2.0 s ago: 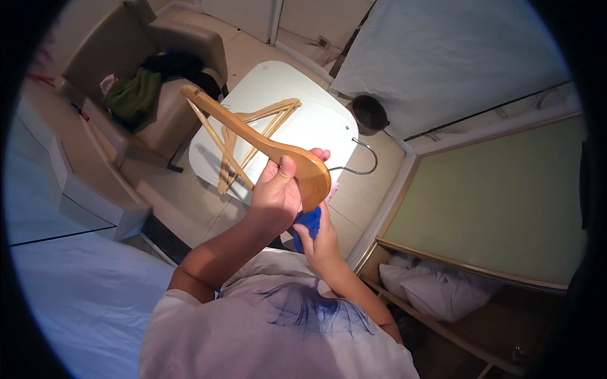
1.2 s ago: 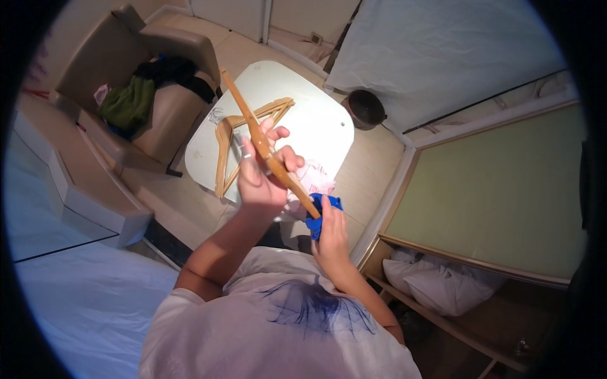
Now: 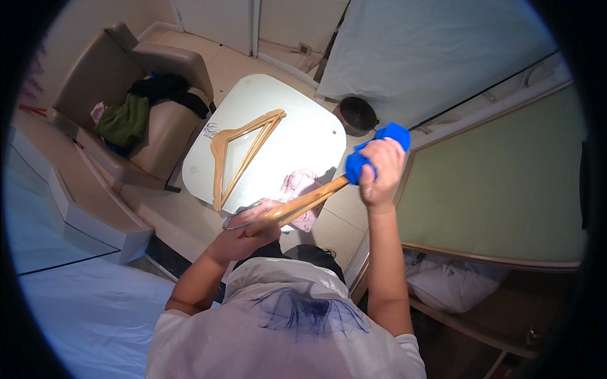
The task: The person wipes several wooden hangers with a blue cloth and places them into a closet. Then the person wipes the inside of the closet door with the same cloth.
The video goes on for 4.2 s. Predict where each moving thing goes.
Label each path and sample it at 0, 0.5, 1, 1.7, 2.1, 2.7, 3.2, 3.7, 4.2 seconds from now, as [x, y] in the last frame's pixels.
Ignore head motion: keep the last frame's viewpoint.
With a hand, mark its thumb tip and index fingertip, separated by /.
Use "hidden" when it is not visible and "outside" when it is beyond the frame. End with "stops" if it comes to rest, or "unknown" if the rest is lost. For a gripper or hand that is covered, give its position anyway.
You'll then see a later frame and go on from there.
blue cloth: [377, 152] [355, 159] [379, 152] [305, 213] [395, 151] [382, 220] [430, 284] [409, 332] [470, 334]
wooden hanger: [283, 210] [292, 201] [302, 197] [269, 144] [346, 212] [406, 183] [467, 206] [461, 280] [521, 317]
left hand: [279, 232]/[284, 214] [284, 228]/[289, 210] [284, 219]/[292, 209] [278, 158]/[291, 151] [347, 235]/[344, 241] [399, 205]/[397, 207] [466, 207]/[461, 209] [443, 300]/[440, 299] [492, 328]/[491, 327]
right hand: [361, 163]/[366, 156] [325, 185]/[338, 169] [426, 161]/[407, 144] [311, 210]/[325, 191] [413, 142]/[436, 132] [378, 218]/[402, 203] [429, 278]/[443, 264] [415, 323]/[415, 314] [470, 329]/[479, 331]

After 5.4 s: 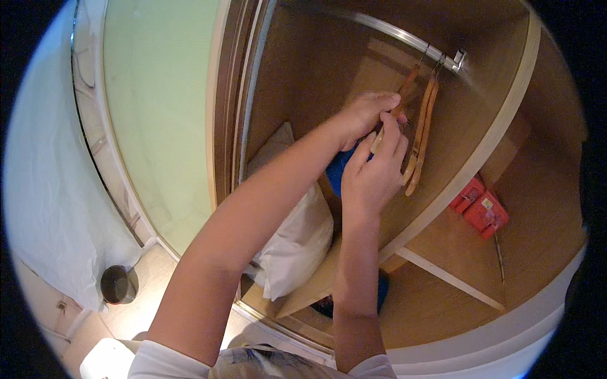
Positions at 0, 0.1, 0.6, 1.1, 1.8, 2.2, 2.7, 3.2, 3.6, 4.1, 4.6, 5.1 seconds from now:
blue cloth: [340, 170] [339, 178] [271, 288] [175, 378] outside outside hidden hidden hidden hidden hidden hidden
wooden hanger: [405, 95] [405, 97] [376, 140] hidden hidden hidden hidden hidden hidden hidden hidden hidden
left hand: [398, 96]/[404, 107] [398, 104]/[404, 116] [267, 270]/[286, 265] outside/[174, 376] unknown
right hand: [371, 133]/[387, 117] [372, 143]/[389, 129] [273, 266]/[291, 245] outside/[168, 364] outside outside unknown

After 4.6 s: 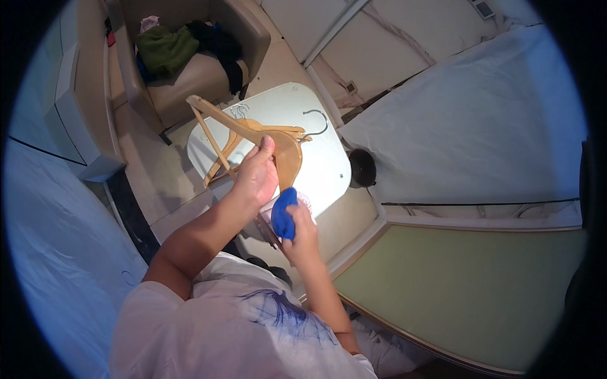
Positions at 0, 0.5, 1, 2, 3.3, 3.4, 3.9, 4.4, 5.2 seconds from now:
blue cloth: [285, 213] [286, 216] [280, 238] [335, 191] [364, 211] [385, 213] [355, 219] [399, 231] [379, 229]
wooden hanger: [282, 154] [283, 150] [274, 119] [328, 165] [309, 223] [306, 229] [312, 225] [314, 213] [326, 227]
left hand: [262, 136]/[280, 134] [265, 131]/[283, 130] [273, 133]/[285, 135] [314, 218]/[323, 202] [300, 240]/[298, 234] [297, 247]/[290, 242] [303, 241]/[306, 234] [305, 230]/[303, 225] [317, 249]/[315, 246]
right hand: [291, 229]/[290, 209] [291, 230]/[286, 213] [283, 249]/[281, 237] [330, 211]/[332, 190] [353, 222]/[362, 204] [383, 220]/[388, 207] [336, 226]/[353, 213] [421, 249]/[417, 229] [403, 228]/[403, 214]

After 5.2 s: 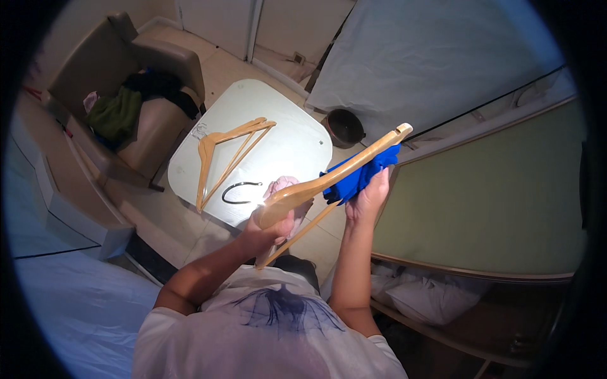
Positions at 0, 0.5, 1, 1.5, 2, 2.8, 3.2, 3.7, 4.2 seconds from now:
blue cloth: [358, 176] [307, 199] [329, 197] [408, 203] [442, 243] [444, 316] [461, 336] [461, 350] [476, 333]
wooden hanger: [292, 199] [278, 149] [304, 154] [397, 189] [439, 236] [490, 300] [530, 315] [514, 319] [527, 323]
left hand: [291, 223]/[292, 221] [289, 166]/[296, 169] [312, 173]/[314, 175] [353, 257]/[349, 255] [386, 276]/[383, 274] [439, 306]/[438, 300] [497, 330]/[480, 325] [487, 333]/[480, 333] [508, 333]/[505, 332]
right hand: [381, 165]/[378, 151] [303, 199]/[313, 184] [332, 191]/[339, 181] [429, 196]/[425, 190] [458, 242]/[457, 237] [448, 326]/[454, 308] [450, 343]/[469, 330] [462, 353]/[470, 345] [481, 328]/[488, 330]

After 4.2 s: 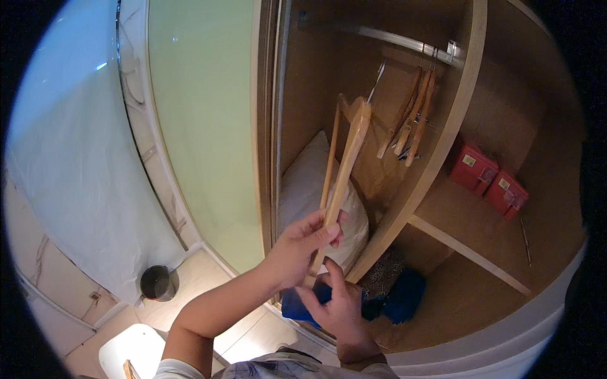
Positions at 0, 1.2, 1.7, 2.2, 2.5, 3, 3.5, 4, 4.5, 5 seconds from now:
blue cloth: [305, 302] [324, 140] [327, 171] [287, 274] [241, 330] [195, 362] outside outside outside outside
wooden hanger: [352, 147] [390, 83] [396, 99] [392, 109] hidden hidden hidden hidden hidden hidden
left hand: [335, 227]/[344, 219] [376, 117]/[370, 123] [375, 152]/[372, 156] [275, 270]/[275, 255] [251, 337]/[252, 334] [200, 374]/[192, 364] outside outside outside outside
right hand: [299, 292]/[323, 260] [343, 133]/[369, 123] [342, 158]/[370, 151] [298, 251]/[299, 243] [237, 313]/[238, 304] [196, 363]/[202, 356] outside outside outside outside

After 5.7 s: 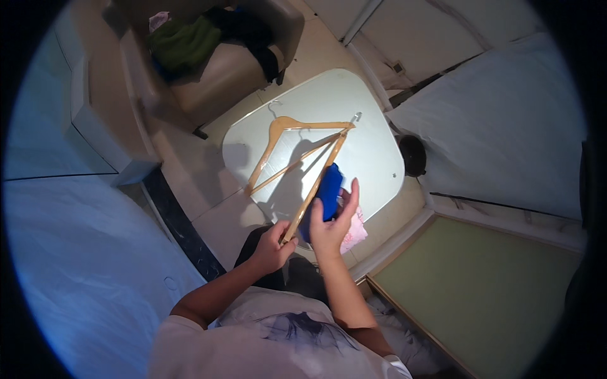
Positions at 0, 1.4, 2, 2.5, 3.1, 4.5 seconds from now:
blue cloth: [325, 196] [379, 208] [365, 214] [348, 253] [340, 259] [419, 287]
wooden hanger: [332, 154] [384, 158] [395, 149] [352, 167] [324, 169] [339, 259]
left hand: [295, 241]/[293, 229] [326, 279]/[327, 263] [339, 275]/[341, 257] [355, 217]/[352, 190] [363, 213]/[355, 208] [344, 288]/[340, 282]
right hand: [321, 203]/[348, 183] [383, 198]/[416, 186] [371, 206]/[401, 190] [344, 248]/[358, 223] [334, 265]/[360, 242] [390, 293]/[401, 269]

